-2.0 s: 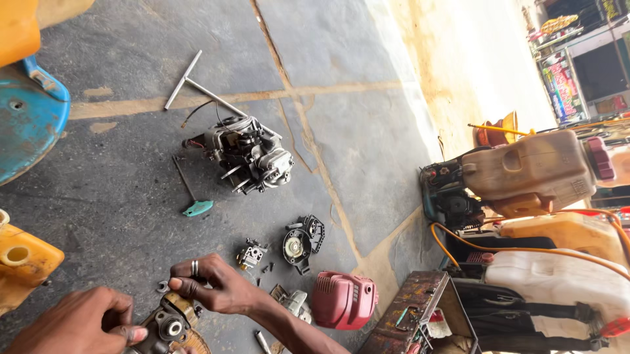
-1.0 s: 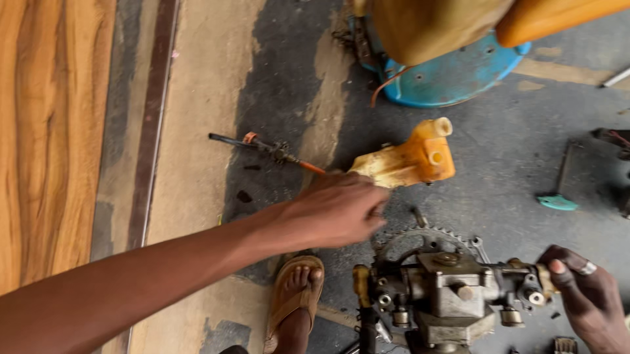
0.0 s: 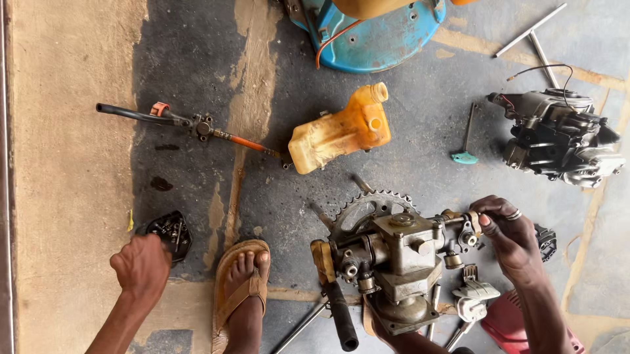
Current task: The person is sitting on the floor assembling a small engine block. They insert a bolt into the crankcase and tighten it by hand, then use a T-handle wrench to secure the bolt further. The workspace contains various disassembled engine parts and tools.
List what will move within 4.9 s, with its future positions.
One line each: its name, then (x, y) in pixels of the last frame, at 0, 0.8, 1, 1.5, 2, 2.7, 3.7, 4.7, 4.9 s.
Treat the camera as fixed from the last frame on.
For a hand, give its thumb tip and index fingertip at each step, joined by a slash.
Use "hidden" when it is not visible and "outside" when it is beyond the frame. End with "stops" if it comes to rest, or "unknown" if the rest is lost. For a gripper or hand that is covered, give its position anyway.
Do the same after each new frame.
long steel bolt: hidden (271, 255) (298, 265) (298, 268) (299, 261) (310, 260) (323, 254) (318, 260) (337, 248)
left hand: (158, 247)/(151, 261) (261, 271)/(267, 257) (279, 277)/(292, 263) (283, 278)/(294, 265) (279, 274)/(295, 261) (284, 282)/(305, 262) (329, 269)/(324, 257) (340, 255)/(330, 258) (339, 256)/(335, 257)
right hand: (482, 220)/(475, 215) (475, 201)/(472, 226) (478, 202)/(467, 222) (482, 203)/(468, 221) (480, 202)/(464, 219) (478, 202)/(465, 216) (436, 210)/(435, 216) stops

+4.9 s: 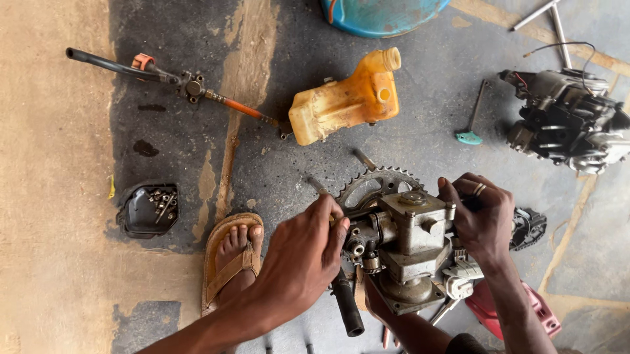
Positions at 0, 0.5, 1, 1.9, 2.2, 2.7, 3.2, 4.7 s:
metal sprayer pump assembly with brass ends: (408, 241) (406, 240) (403, 238) (402, 236) (405, 235) (403, 234) stops
left hand: (345, 227)/(340, 228) (321, 239)/(320, 229) (317, 229)/(316, 224) (311, 228)/(312, 226) (314, 229)/(315, 225) (308, 233)/(316, 228) (308, 230)/(313, 223) (295, 225)/(312, 226)
right hand: (443, 183)/(444, 192) (444, 183)/(444, 192) (442, 180)/(443, 189) (443, 180)/(446, 180) (453, 199)/(434, 185) (433, 198)/(420, 182) (406, 209)/(394, 194) (383, 214)/(384, 199)

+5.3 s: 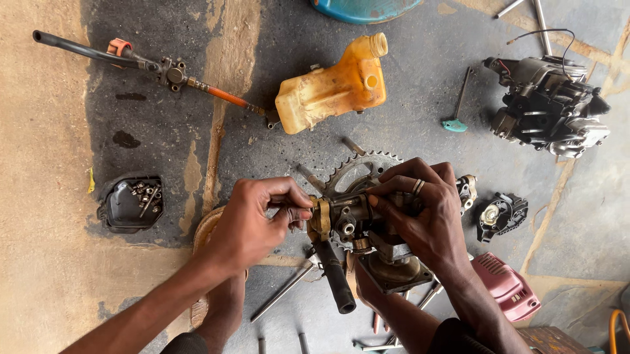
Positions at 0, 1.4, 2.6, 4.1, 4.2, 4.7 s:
left hand: (289, 214)/(304, 213) (294, 210)/(297, 213) (303, 206)/(299, 220) stops
right hand: (373, 204)/(376, 189) (412, 183)/(382, 185) (413, 181)/(385, 185) stops

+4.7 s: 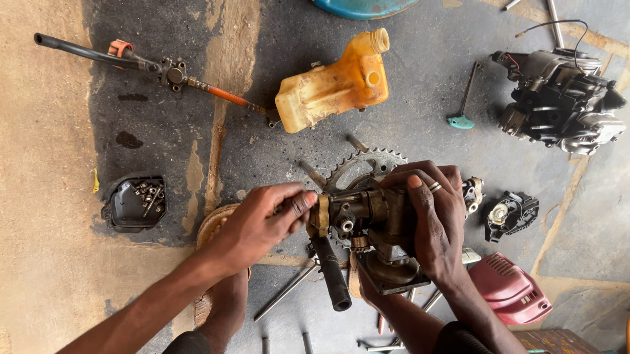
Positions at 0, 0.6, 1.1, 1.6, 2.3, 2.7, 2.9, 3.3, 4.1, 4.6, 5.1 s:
metal sprayer pump assembly with brass ends: (392, 222) (392, 223) (391, 224) (388, 222) (384, 218) (383, 215) (388, 218) (400, 239) (388, 225) (387, 222) (386, 220)
long steel bolt: (340, 199) (339, 200) hidden hidden hidden hidden hidden (335, 171) (330, 164) stops
left hand: (310, 208)/(306, 220) (315, 214)/(307, 213) (367, 204)/(350, 201) (362, 199)/(348, 186) (344, 188)/(344, 157) (342, 172)/(341, 152) (353, 177)/(350, 169) (304, 159)/(299, 178) (299, 152)/(300, 168) (306, 147)/(306, 158) (308, 153)/(307, 155)
right hand: (412, 178)/(387, 181) (411, 179)/(387, 184) (408, 179)/(387, 182) (405, 177)/(386, 179) (412, 179)/(392, 179) (410, 184)/(401, 179) (423, 190)/(406, 182) (430, 192)/(401, 186) (419, 180)/(396, 172) (419, 178)/(393, 173) (419, 177)/(396, 167)

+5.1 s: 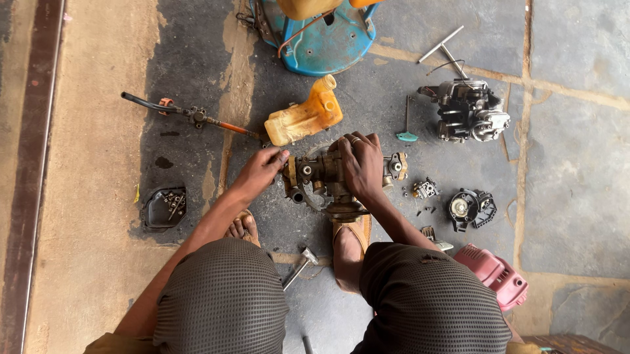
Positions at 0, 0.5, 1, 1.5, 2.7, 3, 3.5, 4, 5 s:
long steel bolt: (175, 207) (175, 207) (175, 207) (175, 207) (176, 214) (165, 224) (258, 192) (284, 193) (277, 188)
left hand: (287, 156)/(287, 160) (286, 157)/(287, 164) (288, 160)/(284, 165) (286, 160)/(282, 163) (176, 235)/(166, 212) (177, 239)/(173, 228) (251, 199)/(255, 197) (282, 190)/(284, 187) (277, 185)/(278, 187)

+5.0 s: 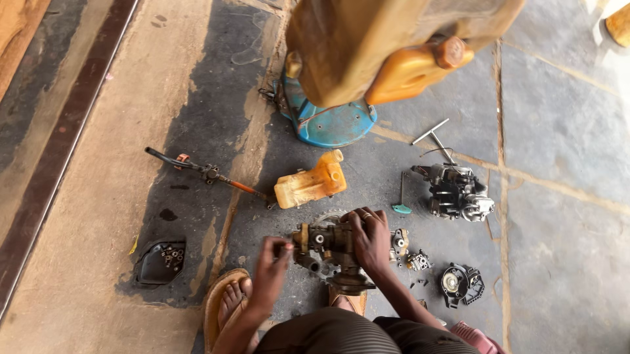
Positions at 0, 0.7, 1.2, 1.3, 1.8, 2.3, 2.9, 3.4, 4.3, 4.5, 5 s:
metal sprayer pump assembly with brass ends: (343, 248) (350, 246) (351, 248) (351, 248) (354, 248) (347, 248) (374, 257) (381, 254) (360, 254) (355, 254) (354, 251)
long steel bolt: (289, 247) (293, 246) (294, 245) (294, 245) (293, 246) (296, 249) hidden hidden (305, 252) stops
left hand: (290, 244)/(290, 246) (286, 247)/(287, 248) (283, 247)/(286, 248) (283, 246)/(284, 249) (283, 239)/(278, 258) (288, 255)/(287, 247) (341, 245)/(335, 227) (358, 251)/(357, 221) (294, 251)/(305, 248) (287, 255)/(300, 252) (297, 249)/(297, 245)
right hand: (354, 213)/(349, 217) (357, 212)/(352, 215) (357, 211)/(352, 216) (357, 212)/(352, 216) (360, 212)/(354, 214) (351, 214)/(347, 214) (335, 249)/(339, 227) (341, 245)/(342, 233) (355, 232)/(351, 227) (351, 235)/(346, 228) (349, 230)/(346, 226)

